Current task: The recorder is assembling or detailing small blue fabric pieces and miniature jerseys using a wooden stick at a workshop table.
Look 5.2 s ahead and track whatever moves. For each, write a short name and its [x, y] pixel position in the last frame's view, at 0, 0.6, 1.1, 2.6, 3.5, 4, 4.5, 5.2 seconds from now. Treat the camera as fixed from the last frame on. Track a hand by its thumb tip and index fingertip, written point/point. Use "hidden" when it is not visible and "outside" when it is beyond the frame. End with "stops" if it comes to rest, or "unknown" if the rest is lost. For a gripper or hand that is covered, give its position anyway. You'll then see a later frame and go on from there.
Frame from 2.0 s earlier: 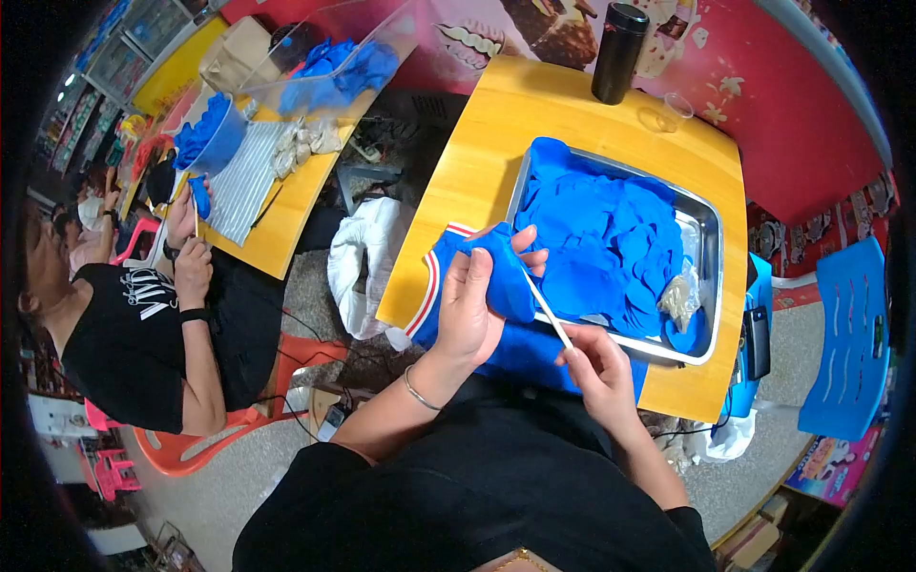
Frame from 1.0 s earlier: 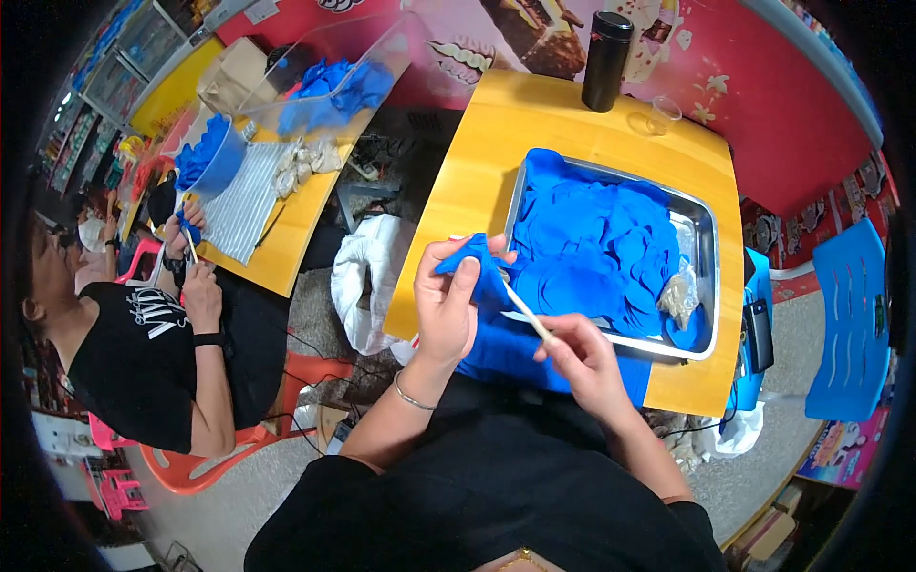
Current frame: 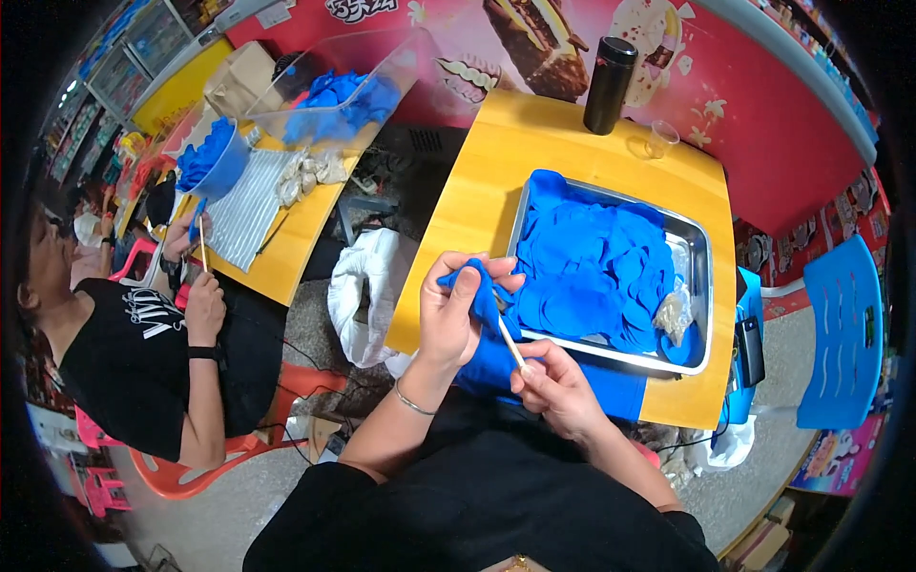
blue fabric piece: [481, 290] [484, 296] [481, 307] [487, 297] [477, 305] [462, 300] [489, 300] [528, 368]
wooden stick: [512, 346] [522, 334] [524, 335] [538, 317] [518, 318] [549, 300] [664, 253] [664, 253]
left hand: [473, 269]/[485, 260] [474, 282]/[477, 276] [491, 311]/[488, 298] [483, 279]/[497, 250] [451, 274]/[491, 262] [440, 266]/[469, 251] [452, 268]/[481, 244] [510, 373]/[513, 357]
right hand: [531, 365]/[518, 352] [536, 351]/[531, 334] [542, 351]/[537, 336] [578, 336]/[562, 316] [545, 330]/[532, 317] [600, 323]/[586, 314] [600, 280]/[593, 257] [536, 372]/[535, 345]

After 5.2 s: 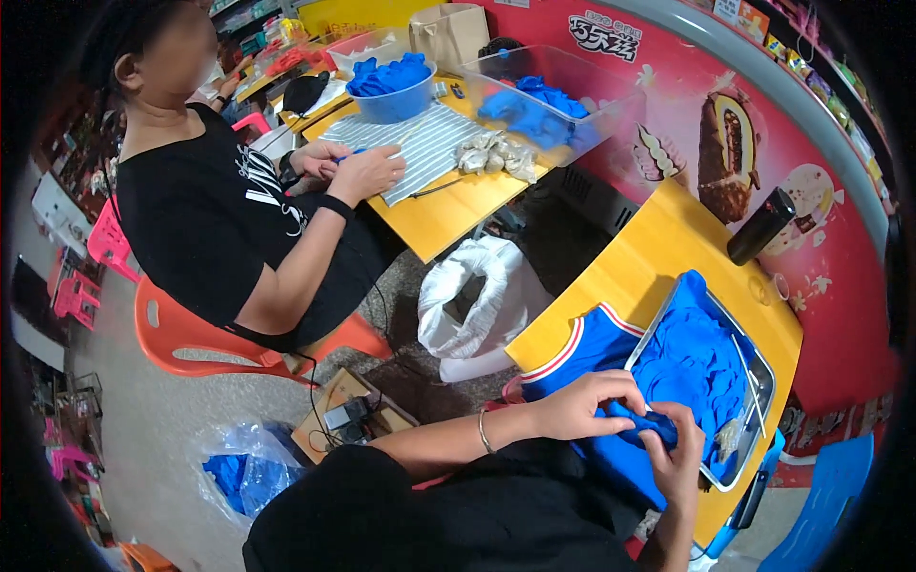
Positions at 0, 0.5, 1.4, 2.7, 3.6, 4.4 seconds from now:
blue fabric piece: [647, 423] [609, 451] [595, 462] [591, 444] [641, 452] hidden
left hand: [632, 422]/[641, 409] [596, 448]/[605, 440] [584, 461]/[589, 453] [579, 451]/[581, 438] [629, 457]/[631, 443] [654, 457]/[653, 450]
right hand: [650, 430]/[661, 407] [618, 458]/[625, 443] [598, 475]/[615, 465] [599, 462]/[615, 452] [645, 458]/[660, 454] [655, 465]/[668, 457]

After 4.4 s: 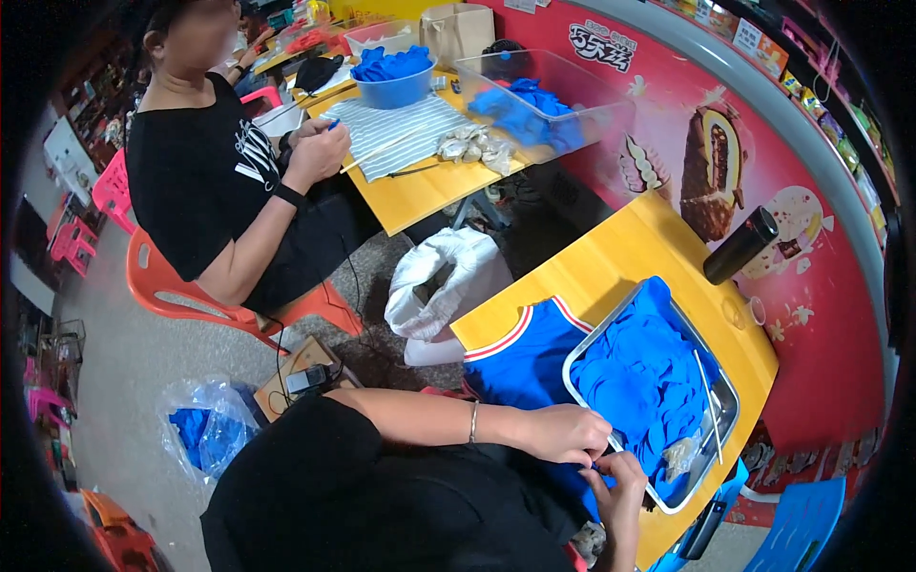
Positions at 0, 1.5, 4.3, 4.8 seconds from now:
blue fabric piece: hidden [577, 437] [664, 496] [670, 552]
left hand: [588, 459]/[588, 451] [577, 385]/[617, 417] unknown
right hand: [590, 469]/[605, 463] [603, 449]/[610, 451] [682, 497]/[687, 509] [687, 554]/[681, 562]

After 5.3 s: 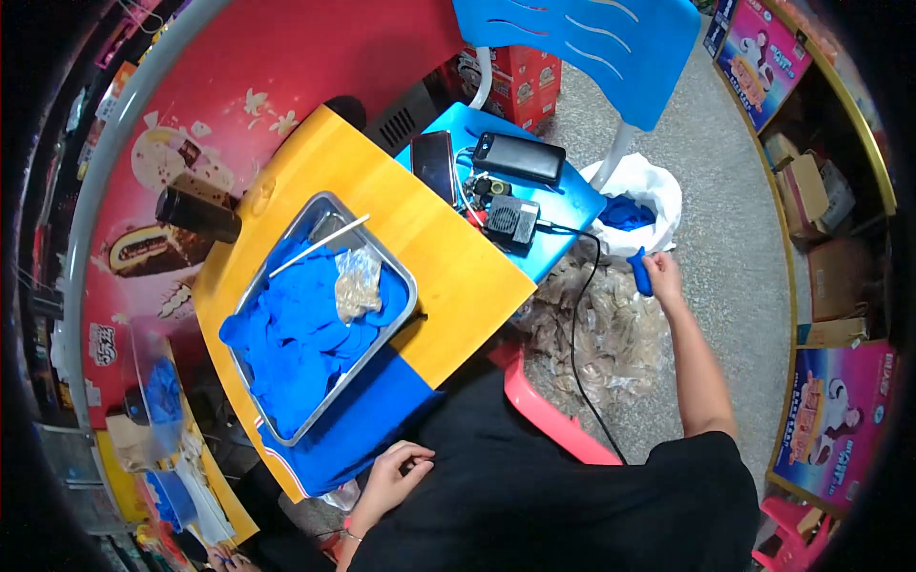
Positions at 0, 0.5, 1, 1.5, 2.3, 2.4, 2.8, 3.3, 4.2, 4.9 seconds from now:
blue fabric piece: [640, 273] [675, 216] hidden hidden hidden hidden hidden hidden hidden hidden
small clear bag of beige bits: [358, 283] [358, 283] [358, 283] [363, 292] [388, 264] [374, 279] [351, 396] [350, 425] [339, 427] [343, 444]
left hand: [430, 459]/[429, 449] [412, 435]/[420, 435] [430, 429]/[440, 423] [348, 470]/[347, 447] [323, 449]/[324, 436] [320, 443]/[314, 421] [319, 426]/[318, 405] [331, 452]/[295, 429] [310, 453]/[307, 450] [316, 464]/[309, 466]
right hand: [646, 252]/[653, 260] [644, 208]/[647, 221] [620, 287]/[624, 292] [342, 311]/[337, 297] [362, 258]/[358, 258] [345, 268]/[339, 270] [312, 385]/[306, 381] [333, 433]/[332, 425] [325, 430]/[328, 428] [329, 438]/[321, 436]

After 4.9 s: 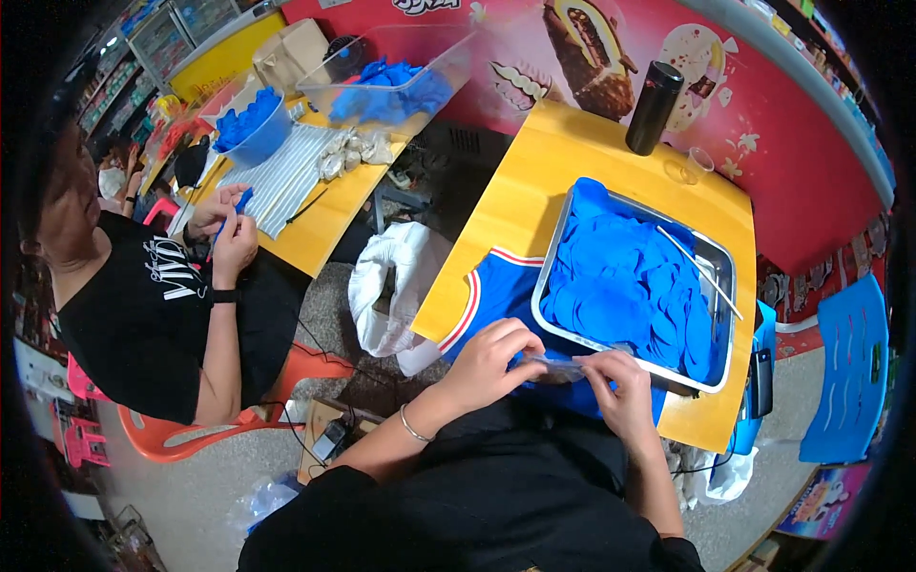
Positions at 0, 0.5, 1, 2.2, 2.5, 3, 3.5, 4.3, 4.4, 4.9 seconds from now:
small clear bag of beige bits: [557, 369] [554, 372] [553, 375] [581, 389] [579, 347] [613, 322] [664, 332] [724, 344] stops
left hand: [542, 360]/[536, 354] [543, 369]/[534, 362] [555, 387]/[559, 364] [568, 391]/[574, 376] [569, 364]/[583, 353] [590, 372]/[602, 363] [563, 357]/[573, 354] [609, 324]/[615, 302] [618, 318]/[633, 288] [621, 305]/[614, 297]
right hand: [592, 369]/[587, 359] [594, 374]/[589, 362] [597, 375]/[591, 368] [609, 377]/[605, 382] [616, 364]/[599, 353] [638, 299]/[632, 294] [679, 304]/[681, 307] [747, 334]/[755, 329] [751, 335]/[760, 328] [678, 325]/[682, 308]

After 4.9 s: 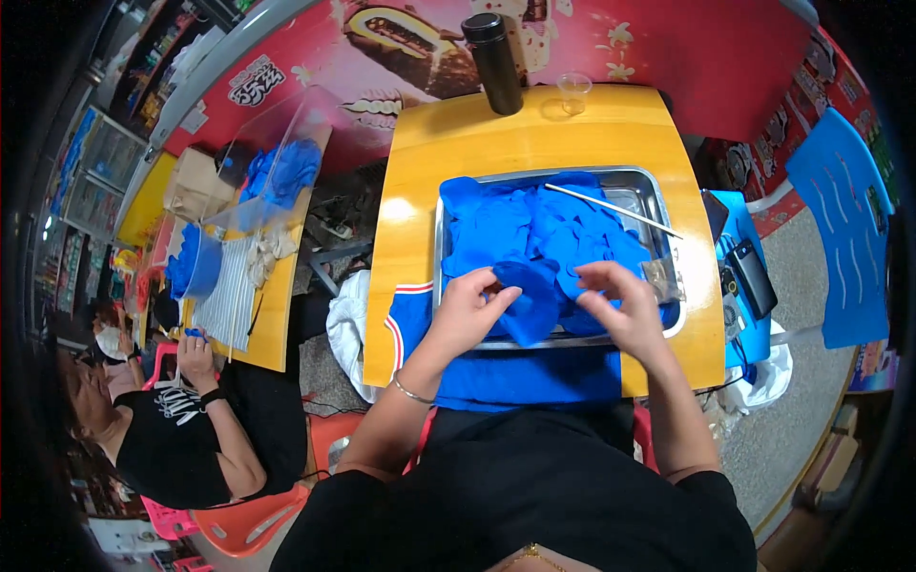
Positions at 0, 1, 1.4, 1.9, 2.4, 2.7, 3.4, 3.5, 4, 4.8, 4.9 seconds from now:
blue fabric piece: [527, 300] [526, 311] [557, 318] [593, 311] [603, 299] [587, 298] [502, 350] [500, 346] [469, 334] [456, 333] [456, 332]
left hand: [521, 296]/[511, 291] [248, 503]/outside outside outside unknown
right hand: [585, 294]/[585, 273] [553, 301]/[581, 306] [571, 304]/[599, 306] [613, 304]/[628, 296] [625, 289]/[635, 278] [604, 291]/[625, 287] [521, 337]/[539, 342] [521, 335]/[537, 341] [483, 538]/[475, 522] [448, 446]/[442, 448] [444, 426]/[439, 418]

